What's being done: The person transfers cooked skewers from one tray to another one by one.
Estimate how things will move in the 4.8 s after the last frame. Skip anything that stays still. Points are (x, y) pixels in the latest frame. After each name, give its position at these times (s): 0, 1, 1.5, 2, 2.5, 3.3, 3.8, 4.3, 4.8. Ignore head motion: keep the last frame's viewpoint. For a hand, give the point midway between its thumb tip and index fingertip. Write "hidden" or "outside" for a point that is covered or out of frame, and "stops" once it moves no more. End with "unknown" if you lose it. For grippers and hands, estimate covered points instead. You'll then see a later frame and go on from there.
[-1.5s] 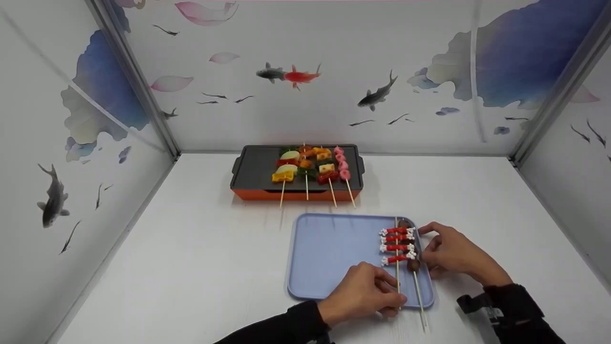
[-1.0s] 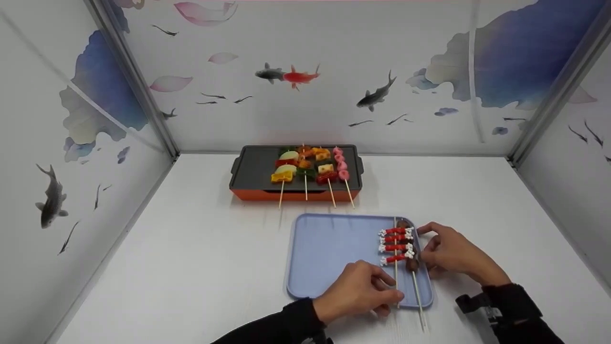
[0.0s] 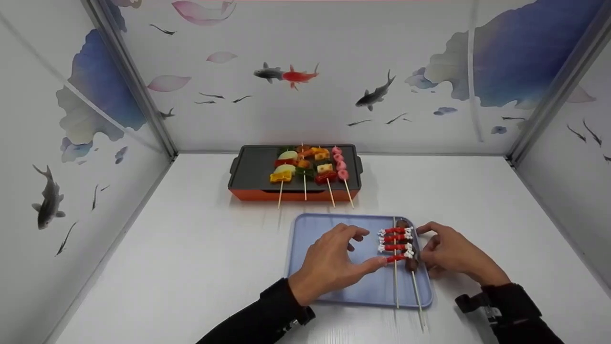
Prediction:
left hand: (380, 248) (351, 214) (324, 195) (307, 191) (296, 189) (291, 193) (289, 196) stops

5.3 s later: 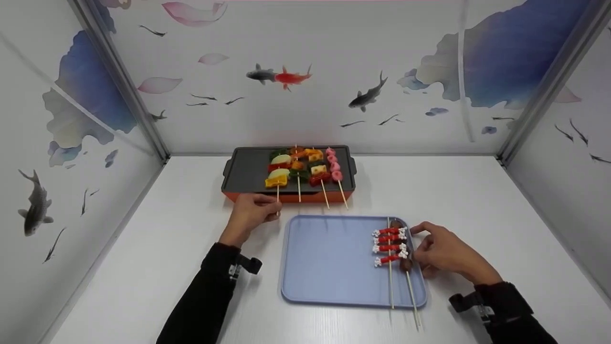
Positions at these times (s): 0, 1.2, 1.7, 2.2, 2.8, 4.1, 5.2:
onion and bell pepper skewer: (279, 169) (276, 167) (274, 165) (275, 163) (280, 162) (302, 168) (317, 175)
left hand: (284, 205) (282, 203) (282, 201) (284, 202) (289, 203) (307, 214) (318, 223)

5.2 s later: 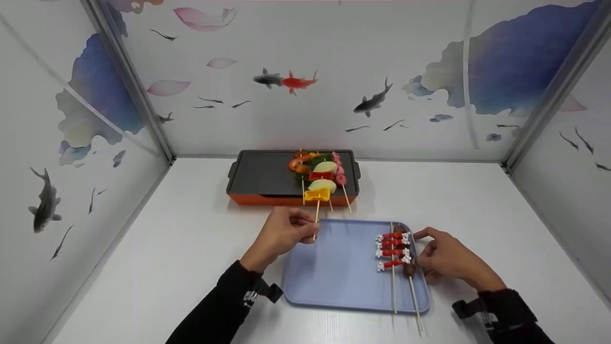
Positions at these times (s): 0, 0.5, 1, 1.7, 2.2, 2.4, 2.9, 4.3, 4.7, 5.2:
onion and bell pepper skewer: (322, 179) (332, 186) (343, 194) (359, 209) (366, 220) (367, 223) (367, 232) (370, 248) stops
left hand: (322, 226) (330, 234) (339, 244) (352, 262) (359, 273) (360, 277) (363, 285) (374, 301) (381, 302) (382, 303)

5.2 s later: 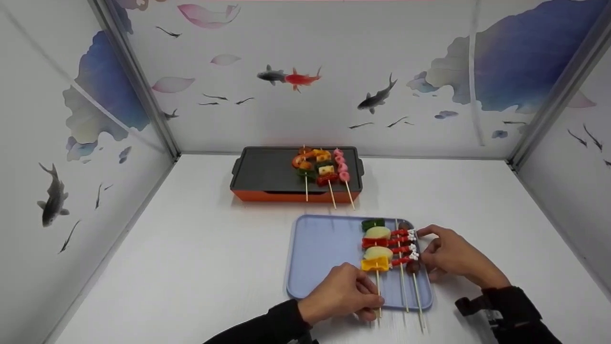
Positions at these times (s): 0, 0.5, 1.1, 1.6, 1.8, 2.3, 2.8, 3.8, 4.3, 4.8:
left hand: (384, 299) (382, 299) (376, 280) (373, 262) (367, 251) (353, 233) (337, 212) (309, 178) (306, 182) (311, 187)

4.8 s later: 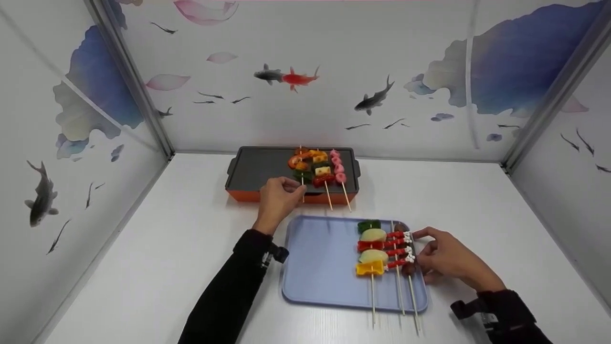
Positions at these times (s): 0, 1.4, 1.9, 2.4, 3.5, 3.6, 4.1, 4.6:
shrimp and mushroom skewer: (301, 165) (301, 165) (299, 166) (300, 164) (312, 170) (312, 171) (313, 178) (318, 185)
left hand: (308, 188) (308, 194) (306, 193) (307, 193) (315, 205) (315, 208) (314, 219) (319, 231)

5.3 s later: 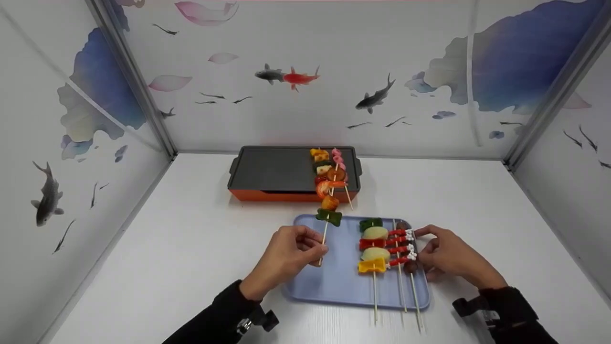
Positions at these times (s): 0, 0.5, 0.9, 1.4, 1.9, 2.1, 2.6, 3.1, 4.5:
shrimp and mushroom skewer: (331, 196) (338, 211) (341, 223) (352, 231) (355, 238) (353, 240) stops
left hand: (329, 248) (334, 264) (338, 276) (344, 284) (348, 289) (349, 289) (354, 291) (360, 290) (346, 276)

